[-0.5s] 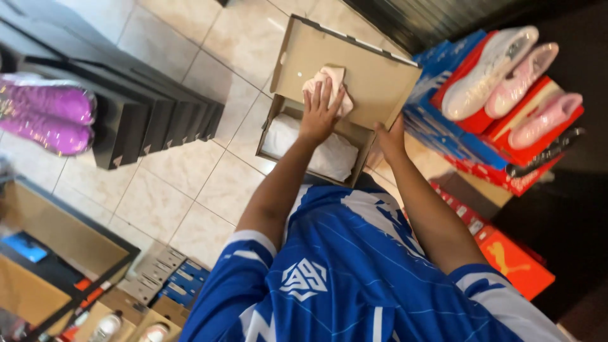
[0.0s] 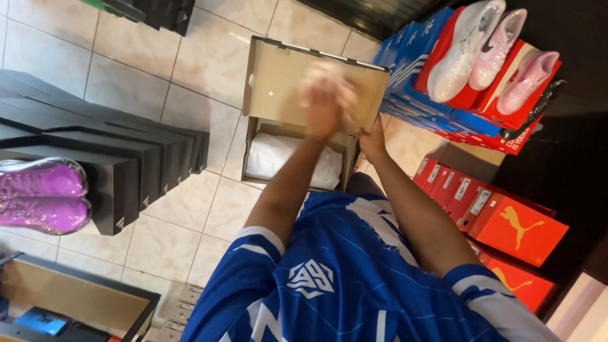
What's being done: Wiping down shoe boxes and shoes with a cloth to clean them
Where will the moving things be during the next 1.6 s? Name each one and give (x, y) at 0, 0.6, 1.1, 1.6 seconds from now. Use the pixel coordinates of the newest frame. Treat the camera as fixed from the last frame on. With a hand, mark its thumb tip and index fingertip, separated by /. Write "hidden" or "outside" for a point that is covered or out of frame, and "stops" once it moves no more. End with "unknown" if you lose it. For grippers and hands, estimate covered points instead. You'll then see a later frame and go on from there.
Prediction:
pale pink cloth: (329, 87) (342, 90) (290, 107) (226, 168)
black Adidas shoe box: (307, 122) (312, 120) (322, 122) (315, 151)
left hand: (339, 100)/(334, 81) (353, 97)/(352, 81) (296, 116)/(300, 105) (236, 159)/(235, 149)
right hand: (355, 130)/(371, 105) (362, 133)/(372, 113) (367, 136)/(382, 113) (374, 143)/(382, 136)

